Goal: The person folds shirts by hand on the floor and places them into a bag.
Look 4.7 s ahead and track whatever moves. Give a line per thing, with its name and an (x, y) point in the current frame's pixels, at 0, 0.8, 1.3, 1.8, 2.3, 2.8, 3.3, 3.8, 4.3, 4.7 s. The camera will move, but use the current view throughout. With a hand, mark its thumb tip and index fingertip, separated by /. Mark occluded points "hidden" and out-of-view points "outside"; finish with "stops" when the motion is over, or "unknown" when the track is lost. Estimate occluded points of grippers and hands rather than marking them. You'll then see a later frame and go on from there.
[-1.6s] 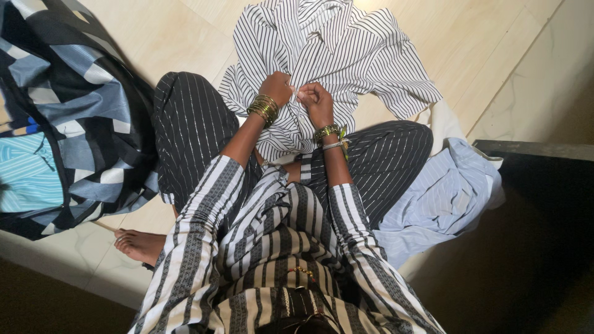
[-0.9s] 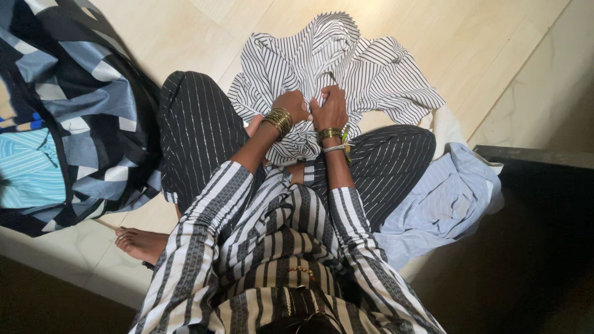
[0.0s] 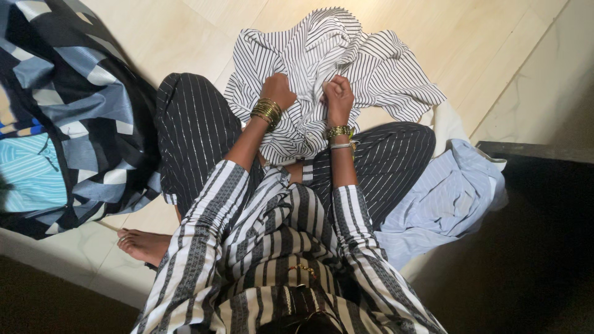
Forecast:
left hand: (289, 92)/(285, 90) (307, 87)/(303, 86) (308, 84)/(302, 90) (302, 82)/(290, 82) (308, 73)/(293, 78) (310, 85)/(299, 76) (309, 80)/(308, 79) (303, 85)/(297, 83) (297, 79)/(292, 81) (300, 78)/(298, 80)
right hand: (324, 84)/(329, 80) (315, 84)/(317, 82) (313, 84)/(315, 82) (308, 86)/(311, 82) (303, 92)/(305, 84) (308, 89)/(312, 81) (309, 88)/(315, 79) (303, 90)/(310, 80) (315, 83)/(325, 80) (304, 84)/(315, 80)

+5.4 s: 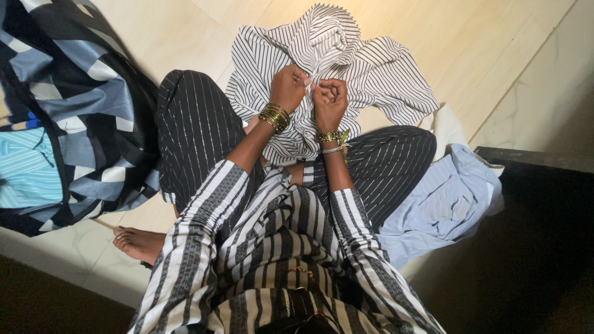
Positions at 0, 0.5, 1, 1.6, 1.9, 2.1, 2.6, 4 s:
left hand: (308, 80)/(304, 81) (307, 80)/(303, 81) (306, 81)/(306, 82) (312, 82)/(305, 83) (311, 81)/(307, 82) (307, 80)/(305, 81) (312, 98)/(307, 98) (308, 71)/(309, 68)

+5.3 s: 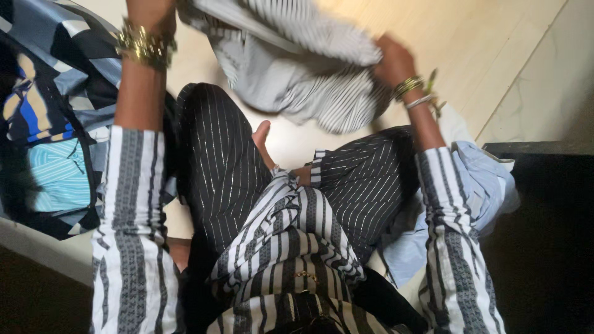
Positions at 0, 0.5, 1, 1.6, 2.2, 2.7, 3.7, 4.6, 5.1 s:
white shirt with black stripes: (295, 63) (357, 19) (337, 37) (344, 44) (332, 42) (340, 59) (344, 36) (337, 31) (321, 27)
left hand: (213, 21)/(207, 11) (210, 19)/(202, 1) (291, 55)/(284, 30) (280, 56)/(271, 42) (235, 92)/(230, 88) (223, 99)/(226, 96) (245, 39)/(216, 16) (234, 32)/(222, 26) (190, 29)/(186, 28)
right hand: (380, 67)/(376, 54) (413, 54)/(413, 32) (397, 89)/(421, 71) (409, 97)/(458, 88) (439, 104)/(447, 115) (472, 119)/(499, 124) (445, 74)/(478, 74) (384, 48)/(411, 24) (382, 58)/(410, 49)

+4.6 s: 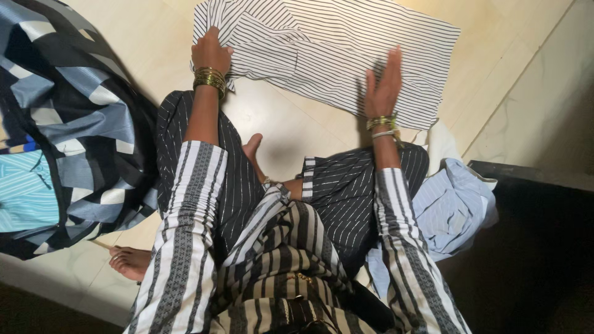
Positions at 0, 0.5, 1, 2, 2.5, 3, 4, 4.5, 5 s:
white shirt with black stripes: (327, 54) (312, 49) (306, 46) (310, 43) (311, 46) (310, 47) (305, 62) stops
left hand: (230, 48)/(219, 42) (187, 43)/(184, 42) (221, 28)/(217, 0) (299, 56)/(286, 10) outside (277, 51)/(279, 40) (177, 52)/(166, 45) (184, 45)/(178, 35) (259, 86)/(260, 54)
right hand: (369, 71)/(393, 52) (367, 81)/(391, 74) (356, 79)/(381, 70) (361, 80)/(386, 69) (360, 82)/(386, 70) (359, 81)/(383, 70) (284, 124)/(283, 118) (300, 54)/(301, 52) (297, 37)/(300, 43)

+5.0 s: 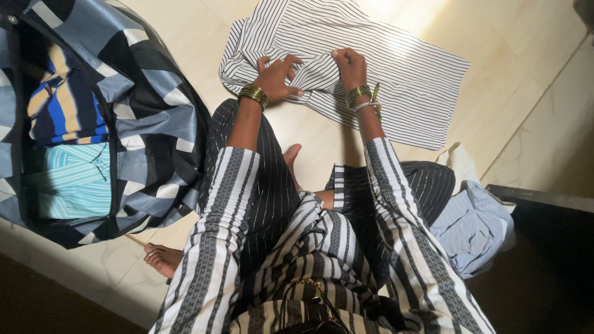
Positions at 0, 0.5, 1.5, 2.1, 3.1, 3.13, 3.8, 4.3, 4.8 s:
white shirt with black stripes: (342, 72) (340, 74) (343, 75) (346, 73) (350, 71) (350, 70) (360, 58) (376, 44) (379, 37)
left hand: (294, 93)/(298, 64) (291, 60)/(274, 39) (321, 101)/(309, 65) (320, 103)/(309, 66) (318, 110)/(306, 72) (318, 111)/(306, 73) (324, 105)/(312, 63) outside outside
right hand: (333, 51)/(335, 58) (351, 51)/(354, 51) (362, 93)/(382, 80) (403, 97)/(430, 92) (437, 104)/(463, 113) (438, 103)/(465, 111) (399, 64)/(422, 45) (448, 20)/(473, 2) (452, 20)/outside

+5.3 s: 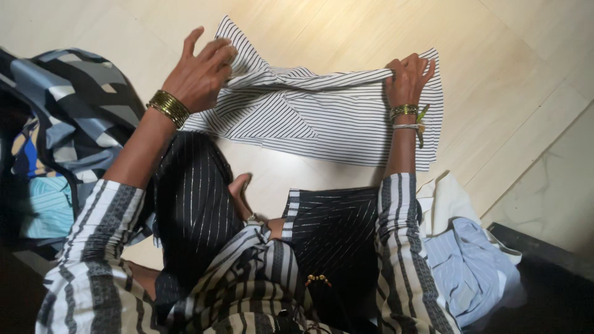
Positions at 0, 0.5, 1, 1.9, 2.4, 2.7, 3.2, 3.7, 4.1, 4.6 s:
white shirt with black stripes: (304, 107) (294, 106) (294, 103) (297, 107) (285, 113) (295, 112) (294, 108) (286, 104) (294, 98) (287, 99)
left hand: (215, 77)/(224, 75) (227, 124)/(240, 111) (227, 112)/(234, 105) (237, 112)/(236, 110) (253, 136)/(248, 134) (205, 81)/(194, 78) (188, 67)/(180, 81) (200, 66)/(177, 47) (194, 68)/(172, 51) (206, 67)/(177, 37)
right hand: (388, 78)/(390, 71) (425, 102)/(434, 97) (440, 89)/(443, 85) (446, 105)/(449, 96) (343, 107)/(346, 99) (439, 90)/(440, 91) (454, 79)/(454, 89) (424, 73)/(431, 86) (459, 74)/(460, 81) (448, 71)/(459, 66)

